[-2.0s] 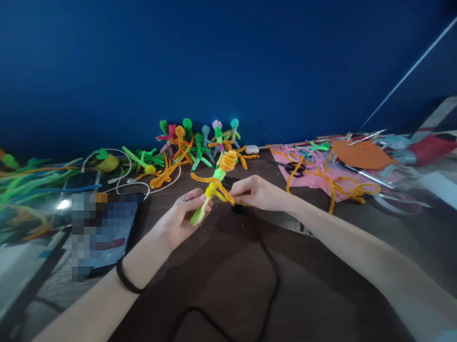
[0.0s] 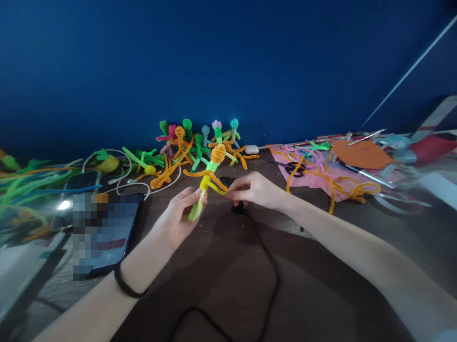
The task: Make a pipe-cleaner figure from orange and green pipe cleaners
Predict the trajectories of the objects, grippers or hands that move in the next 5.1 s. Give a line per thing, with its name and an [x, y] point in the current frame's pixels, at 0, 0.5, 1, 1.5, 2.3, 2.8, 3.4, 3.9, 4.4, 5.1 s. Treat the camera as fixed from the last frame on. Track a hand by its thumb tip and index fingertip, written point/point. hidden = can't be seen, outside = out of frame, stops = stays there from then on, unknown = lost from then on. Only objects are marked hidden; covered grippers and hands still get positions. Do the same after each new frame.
orange, yellow and green pipe-cleaner figure: [207, 179] [238, 228] [240, 237] [220, 202] [212, 185] [235, 228] [248, 262] [242, 238] [240, 235] [228, 217]
left hand: [200, 194]/[190, 195] [233, 234]/[206, 225] [233, 242]/[232, 241] [216, 210]/[196, 211] [205, 199]/[197, 197] [230, 238]/[207, 230] [243, 261]/[240, 252] [238, 240]/[216, 233] [244, 238]/[237, 242] [232, 217]/[226, 223]
right hand: [227, 197]/[226, 200] [228, 202]/[230, 201] [222, 216]/[223, 216] [231, 190]/[236, 194] [227, 195]/[229, 196] [233, 208]/[235, 205] [227, 234]/[231, 234] [237, 214]/[237, 223] [231, 211]/[228, 214] [225, 206]/[232, 209]

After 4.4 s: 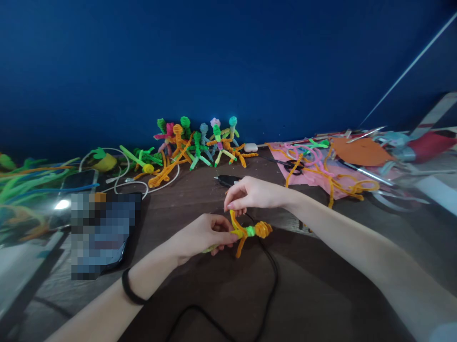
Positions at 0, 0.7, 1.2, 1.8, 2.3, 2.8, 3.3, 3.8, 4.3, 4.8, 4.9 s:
orange, yellow and green pipe-cleaner figure: [238, 234] [225, 215] [208, 194] [204, 187] [204, 187] [218, 200] [227, 210] [227, 212] [227, 212] [225, 209] [224, 209]
left hand: [242, 237]/[235, 241] [230, 216]/[224, 222] [212, 197]/[207, 204] [205, 190]/[202, 197] [203, 191]/[203, 195] [218, 202]/[210, 212] [225, 212]/[220, 216] [227, 214]/[219, 221] [229, 212]/[222, 220] [226, 209]/[225, 215] [227, 209]/[228, 214]
right hand: [228, 209]/[225, 213] [222, 205]/[229, 207] [221, 196]/[225, 196] [211, 203]/[213, 195] [218, 193]/[220, 194] [222, 196]/[222, 194] [224, 205]/[219, 200] [223, 191]/[220, 201] [231, 215]/[227, 204] [230, 208]/[223, 204] [230, 209]/[221, 205]

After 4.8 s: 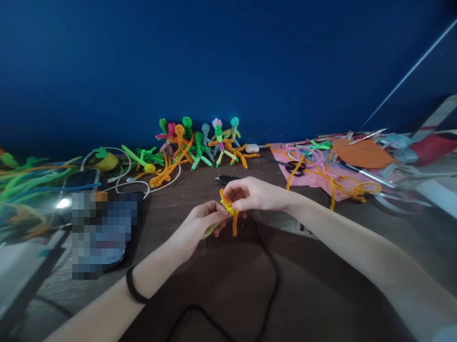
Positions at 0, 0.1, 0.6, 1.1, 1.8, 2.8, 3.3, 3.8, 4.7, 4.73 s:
orange, yellow and green pipe-cleaner figure: [228, 210] [228, 210] [227, 216] [228, 218] [222, 212] [210, 203] [208, 201] [213, 202] [207, 202] [207, 202]
left hand: [230, 210]/[229, 217] [231, 211]/[231, 216] [230, 213]/[232, 219] [230, 215]/[231, 227] [226, 210]/[227, 208] [213, 204]/[213, 204] [209, 202]/[211, 199] [217, 202]/[215, 202] [213, 201]/[213, 204] [213, 201]/[213, 204]
right hand: [234, 210]/[227, 205] [234, 211]/[225, 206] [233, 210]/[228, 207] [230, 211]/[228, 212] [225, 203]/[219, 200] [219, 196]/[221, 199] [213, 199]/[222, 197] [219, 209]/[225, 203] [217, 210]/[219, 196] [216, 212]/[219, 198]

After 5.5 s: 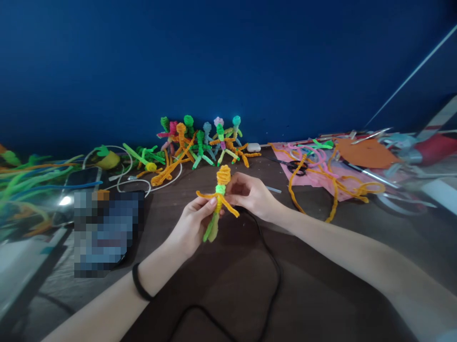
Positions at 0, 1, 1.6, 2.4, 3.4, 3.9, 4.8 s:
orange, yellow and green pipe-cleaner figure: [218, 203] [219, 205] [217, 202] [215, 203] [208, 196] [207, 195] [189, 187]
long twisted orange pipe cleaner: [290, 187] [290, 187] [290, 187] [290, 187] [293, 183] [285, 172] [271, 187]
left hand: [220, 200]/[219, 201] [222, 207]/[227, 195] [218, 197]/[224, 197] [219, 202]/[221, 210] [205, 191]/[211, 184] [200, 191]/[208, 187] [190, 177]/[193, 170]
right hand: [221, 203]/[229, 194] [228, 207]/[225, 200] [231, 196]/[227, 189] [221, 207]/[221, 198] [293, 164]/[293, 154] [276, 157]/[272, 150] [246, 186]/[231, 182]

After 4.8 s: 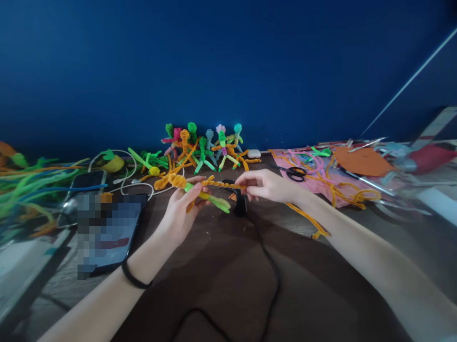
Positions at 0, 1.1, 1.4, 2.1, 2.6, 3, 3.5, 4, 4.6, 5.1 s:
orange, yellow and green pipe-cleaner figure: [201, 194] [220, 200] [220, 200] [218, 201] [218, 209] [225, 222] [223, 222] [220, 215] [213, 205] [218, 223]
long twisted orange pipe cleaner: [271, 195] [286, 227] [289, 229] [292, 234] [291, 235] [284, 222] [302, 238] [285, 215] [276, 199] [290, 198]
left hand: [203, 185]/[204, 179] [220, 196]/[223, 193] [223, 198]/[225, 194] [219, 196]/[219, 195] [219, 197]/[218, 198] [227, 210]/[225, 212] [226, 210]/[221, 216] [220, 204]/[219, 209] [208, 191]/[209, 193] [223, 210]/[224, 214]
right hand: [250, 193]/[236, 189] [226, 201]/[227, 201] [225, 203]/[232, 203] [224, 205]/[227, 203] [225, 208]/[224, 206] [229, 219]/[231, 214] [230, 208]/[231, 212] [227, 209]/[233, 219] [221, 204]/[224, 203] [229, 208]/[226, 206]

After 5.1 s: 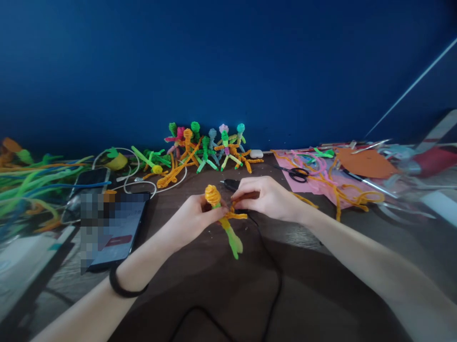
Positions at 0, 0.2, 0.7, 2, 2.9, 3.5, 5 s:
orange, yellow and green pipe-cleaner figure: [224, 220] [223, 220] [215, 203] [226, 218] [213, 212] [216, 224] [215, 223]
long twisted orange pipe cleaner: [297, 197] [237, 210] [288, 202] [296, 194] [289, 199] [237, 205] [236, 207]
left hand: [230, 208]/[230, 212] [228, 209]/[224, 217] [216, 190]/[215, 198] [234, 214]/[227, 208] [220, 200]/[220, 204] [226, 211]/[225, 214] [226, 211]/[224, 216]
right hand: [235, 206]/[231, 204] [234, 202]/[234, 205] [229, 205]/[226, 205] [241, 194]/[238, 197] [233, 203]/[234, 207] [236, 204]/[236, 204] [234, 207]/[236, 207]

